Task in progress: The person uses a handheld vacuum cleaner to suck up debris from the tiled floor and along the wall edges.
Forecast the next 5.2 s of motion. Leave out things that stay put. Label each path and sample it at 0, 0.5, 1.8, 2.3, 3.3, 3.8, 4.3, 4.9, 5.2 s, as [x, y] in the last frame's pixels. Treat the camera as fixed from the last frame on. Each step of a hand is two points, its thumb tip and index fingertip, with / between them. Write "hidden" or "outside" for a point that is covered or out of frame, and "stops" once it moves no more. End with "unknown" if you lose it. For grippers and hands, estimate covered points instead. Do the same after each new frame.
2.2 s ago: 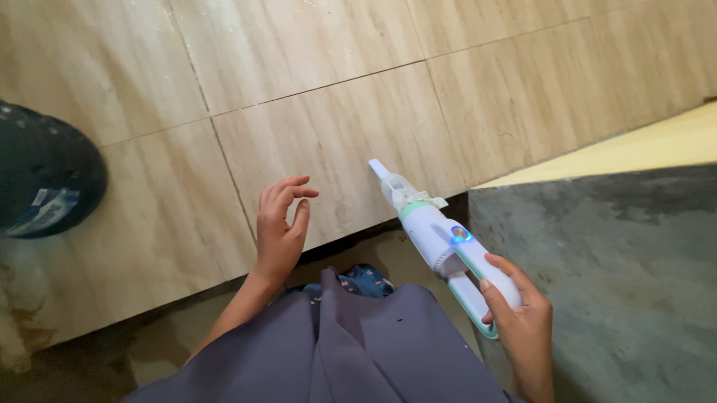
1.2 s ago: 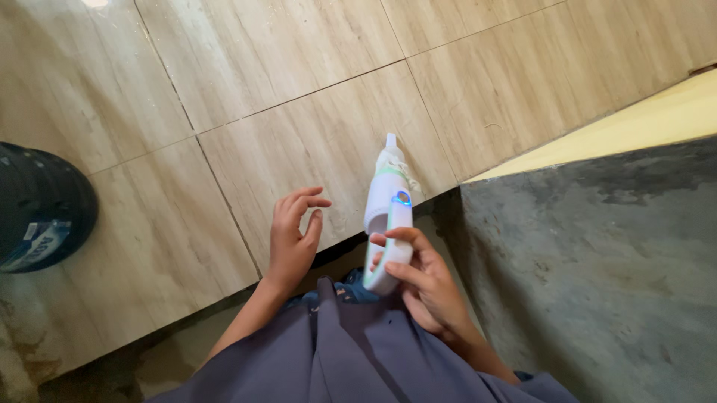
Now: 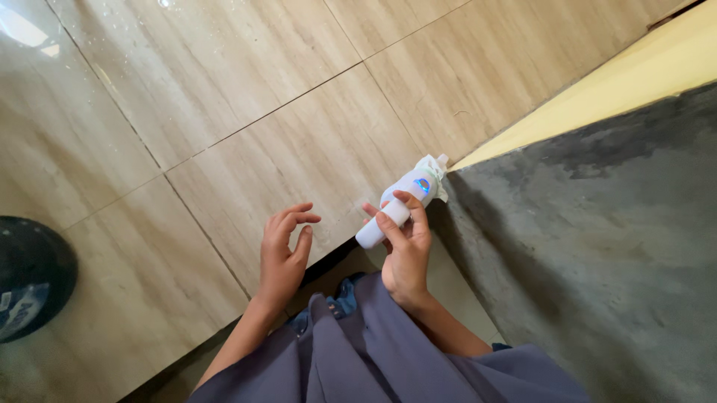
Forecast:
white handheld vacuum cleaner: [413, 190] [421, 178] [412, 202] [397, 211] [376, 224] [358, 222] [352, 213] [364, 232] [364, 236]
left hand: [307, 229]/[315, 220] [316, 230]/[324, 223] [331, 229]/[340, 222] [330, 231]/[337, 224] [270, 215]/[273, 208] [270, 216]/[273, 209] [270, 217]/[273, 209] [231, 203]/[233, 195] [234, 192]/[239, 191]
right hand: [380, 216]/[395, 193] [403, 214]/[415, 195] [387, 260]/[395, 240] [409, 289]/[410, 261] [446, 286]/[439, 258] [423, 278]/[414, 252] [408, 266]/[402, 239] [476, 287]/[455, 261] [490, 292]/[464, 263]

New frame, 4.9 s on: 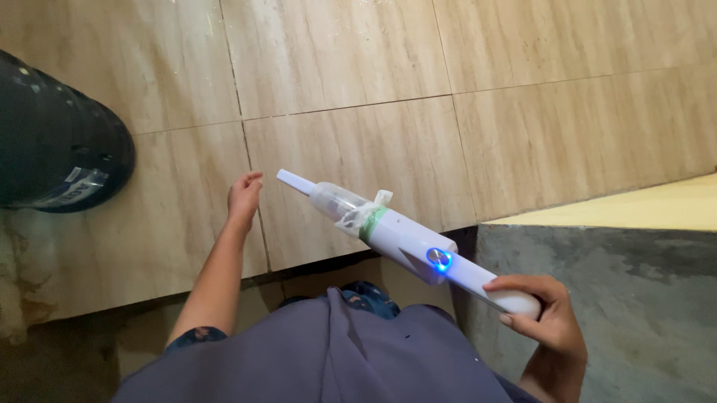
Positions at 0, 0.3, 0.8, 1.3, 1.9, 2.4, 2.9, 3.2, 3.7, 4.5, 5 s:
white handheld vacuum cleaner: [406, 242] [406, 246] [412, 241] [410, 243] [410, 239] [409, 239] [403, 226] [402, 229] [451, 261] [412, 255] [351, 226]
left hand: [260, 180]/[262, 173] [270, 170]/[272, 170] [268, 167]/[272, 166] [264, 166]/[261, 175] [265, 164]/[269, 166] [256, 163]/[256, 170] [217, 181]/[214, 189] [218, 196]/[227, 206] [232, 194]/[231, 200] [230, 194]/[229, 200] [212, 200]/[210, 207]
right hand: [512, 322]/[495, 291] [529, 331]/[507, 296] [532, 327]/[511, 293] [539, 332]/[517, 294] [539, 327]/[514, 290] [536, 323]/[516, 285] [494, 290]/[483, 261] [480, 288]/[468, 258] [543, 334]/[528, 301] [493, 315]/[478, 287] [413, 273]/[407, 247]

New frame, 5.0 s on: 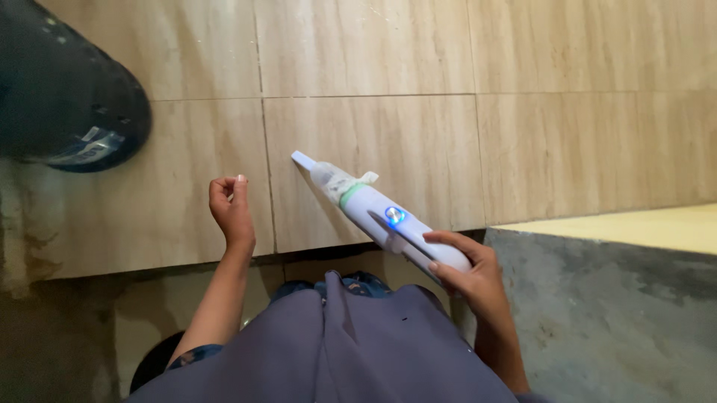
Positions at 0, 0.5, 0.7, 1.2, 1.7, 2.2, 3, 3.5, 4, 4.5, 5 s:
white handheld vacuum cleaner: [374, 214] [318, 182] [299, 174] [253, 169] [209, 161] [168, 200] [55, 205] [25, 213] [9, 225] [49, 237] [34, 247]
left hand: [241, 178]/[237, 184] [202, 194]/[199, 201] [183, 200]/[182, 207] [148, 209]/[147, 215] [123, 224]/[123, 230] [88, 241]/[90, 247] [47, 265]/[53, 270] [21, 292]/[27, 296] [14, 302]/[20, 307] [8, 306]/[12, 313] [2, 305]/[6, 311]
right hand: [431, 266]/[427, 240] [363, 227]/[361, 200] [345, 214]/[343, 189] [308, 203]/[303, 179] [270, 193]/[261, 167] [251, 211]/[231, 189] [138, 215]/[117, 194] [114, 215]/[87, 196] [96, 218]/[71, 200] [139, 224]/[114, 211] [126, 234]/[100, 221]

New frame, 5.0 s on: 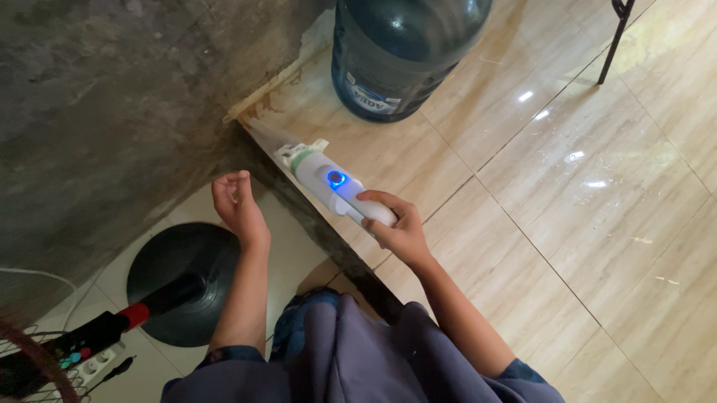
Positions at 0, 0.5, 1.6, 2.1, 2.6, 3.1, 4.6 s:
white handheld vacuum cleaner: [322, 179] [366, 199] [434, 293] [423, 299] [441, 250] [453, 214] [438, 239]
left hand: [244, 174]/[240, 178] [266, 173]/[262, 176] [317, 181]/[312, 181] [323, 190]/[316, 190] [324, 197]/[318, 198] [327, 191]/[321, 192] [351, 195]/[345, 197]
right hand: [368, 222]/[360, 199] [417, 250]/[409, 228] [469, 378]/[475, 356] [433, 369]/[447, 353] [440, 295]/[455, 283] [448, 246]/[462, 238] [432, 274]/[446, 267]

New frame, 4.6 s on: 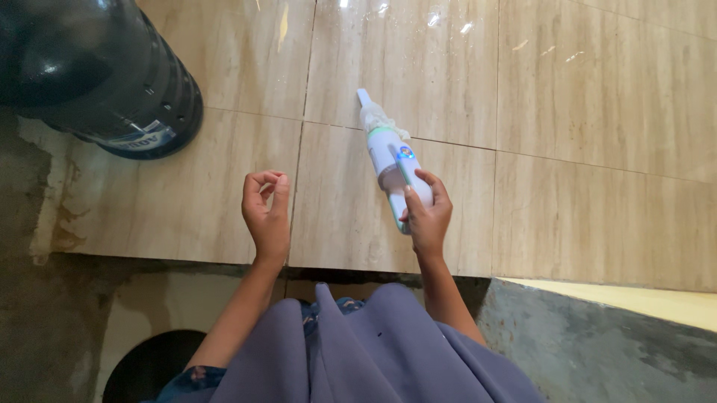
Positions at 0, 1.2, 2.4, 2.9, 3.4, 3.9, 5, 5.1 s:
white handheld vacuum cleaner: [390, 156] [385, 203] [451, 261] [493, 307] [495, 320] [488, 311] [506, 303] [514, 302]
left hand: [282, 178]/[278, 183] [293, 177]/[289, 182] [350, 192]/[345, 195] [357, 193]/[351, 196] [358, 195]/[352, 198] [357, 195]/[352, 197] [359, 189]/[354, 191] [359, 188]/[354, 190]
right hand: [407, 188]/[415, 173] [414, 252]/[418, 232] [505, 338]/[504, 309] [565, 393]/[561, 367] outside/[565, 390] outside/[556, 377] [567, 379]/[568, 353] [568, 379]/[574, 355]

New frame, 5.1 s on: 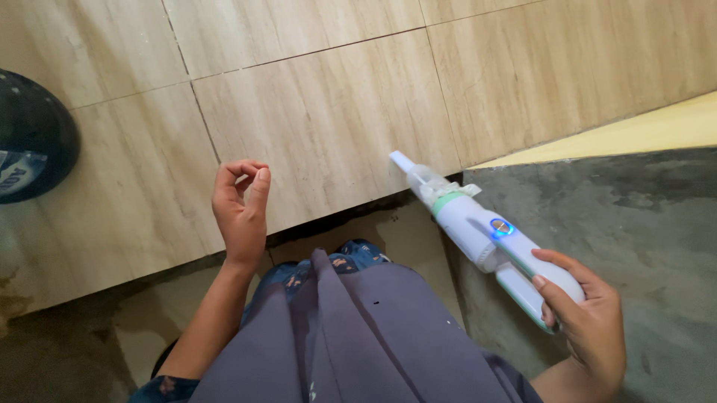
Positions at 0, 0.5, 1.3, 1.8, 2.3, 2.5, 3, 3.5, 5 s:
white handheld vacuum cleaner: [469, 225] [474, 209] [502, 265] [498, 259] [499, 248] [494, 239] [483, 236] [473, 235] [483, 265]
left hand: [262, 170]/[258, 175] [263, 170]/[257, 173] [287, 212]/[282, 214] [340, 265]/[337, 268] [394, 280]/[391, 284] [407, 279]/[404, 281] [409, 277]/[406, 279] [433, 270]/[429, 272] [430, 285]/[424, 288]
right hand: [536, 282]/[537, 255] [528, 262]/[533, 240] [561, 310]/[554, 284] [535, 286]/[531, 268] [534, 279]/[534, 265] [526, 271]/[525, 256] [512, 271]/[511, 256] [497, 267]/[499, 254] [503, 303]/[499, 271]

